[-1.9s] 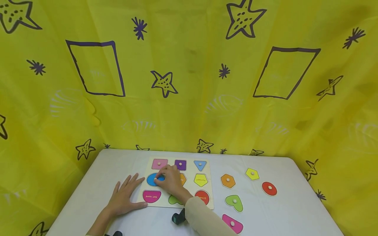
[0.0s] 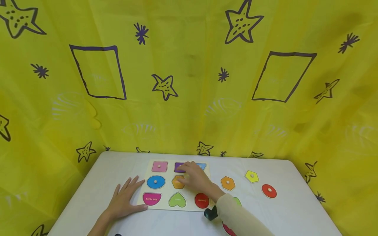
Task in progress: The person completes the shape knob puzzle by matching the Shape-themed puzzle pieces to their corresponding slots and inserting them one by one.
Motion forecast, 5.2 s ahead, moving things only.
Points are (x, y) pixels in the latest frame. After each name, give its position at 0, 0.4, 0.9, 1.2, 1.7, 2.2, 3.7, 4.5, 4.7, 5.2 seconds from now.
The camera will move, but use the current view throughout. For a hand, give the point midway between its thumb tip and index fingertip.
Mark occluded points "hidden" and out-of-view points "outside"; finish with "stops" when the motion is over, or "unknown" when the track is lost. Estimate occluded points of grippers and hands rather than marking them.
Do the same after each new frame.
orange hexagon puzzle piece: (228, 184) (228, 184) (228, 184) (228, 184) (228, 184) (228, 183) (227, 182) (221, 175) (216, 174) (205, 171)
right hand: (179, 176) (202, 172) (220, 172) (226, 172) (229, 179) (229, 183) (229, 182) (223, 174) (219, 173) (207, 170)

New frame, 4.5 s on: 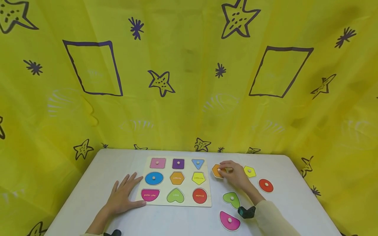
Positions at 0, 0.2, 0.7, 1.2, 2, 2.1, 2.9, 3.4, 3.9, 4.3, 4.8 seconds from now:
orange hexagon puzzle piece: (219, 171) (214, 170) (203, 167) (194, 166) (181, 172) (179, 173) (177, 178) stops
right hand: (221, 170) (216, 169) (205, 167) (195, 166) (182, 172) (181, 173) (179, 178) stops

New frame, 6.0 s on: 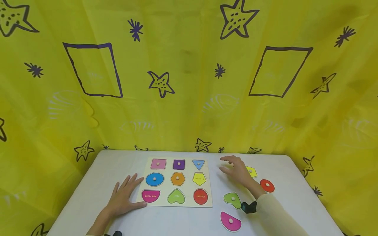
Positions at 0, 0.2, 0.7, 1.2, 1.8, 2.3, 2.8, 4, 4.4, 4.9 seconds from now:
yellow pentagon puzzle piece: (251, 172) (251, 172) (251, 172) (251, 172) (250, 171) (249, 172) (249, 172) (239, 165) (228, 163) (218, 163)
right hand: (223, 164) (232, 162) (248, 166) (253, 171) (254, 173) (254, 173) (254, 173) (243, 164) (231, 163) (221, 163)

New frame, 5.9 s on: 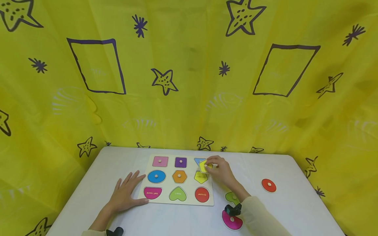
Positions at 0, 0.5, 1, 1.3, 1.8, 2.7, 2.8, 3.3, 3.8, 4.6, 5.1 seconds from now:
yellow pentagon puzzle piece: (205, 167) (202, 173) (201, 176) stops
right hand: (208, 167) (205, 173) (204, 176) (203, 177) (203, 177) (203, 177) (203, 176) (212, 179) (224, 196) (232, 219) (234, 222)

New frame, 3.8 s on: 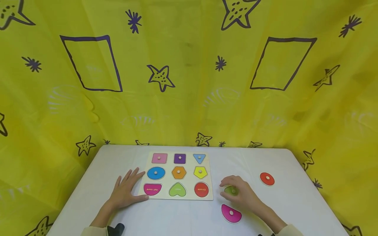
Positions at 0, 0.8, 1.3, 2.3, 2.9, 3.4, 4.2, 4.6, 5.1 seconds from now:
magenta semicircle puzzle piece: (231, 214) (231, 214) (231, 214) (229, 205) (217, 188) (203, 179) (186, 172) (177, 171) (165, 173)
right hand: (223, 191) (231, 213) (233, 216) (232, 206) (220, 187) (205, 179) (188, 172) (178, 171) (166, 173)

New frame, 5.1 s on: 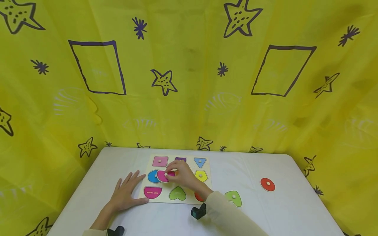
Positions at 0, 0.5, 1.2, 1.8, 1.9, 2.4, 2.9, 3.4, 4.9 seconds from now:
magenta semicircle puzzle piece: (166, 176) (157, 182) (152, 191) stops
right hand: (167, 176) (159, 182) (154, 191) (154, 192) (154, 192) (154, 192) (154, 189) (165, 183) (226, 189)

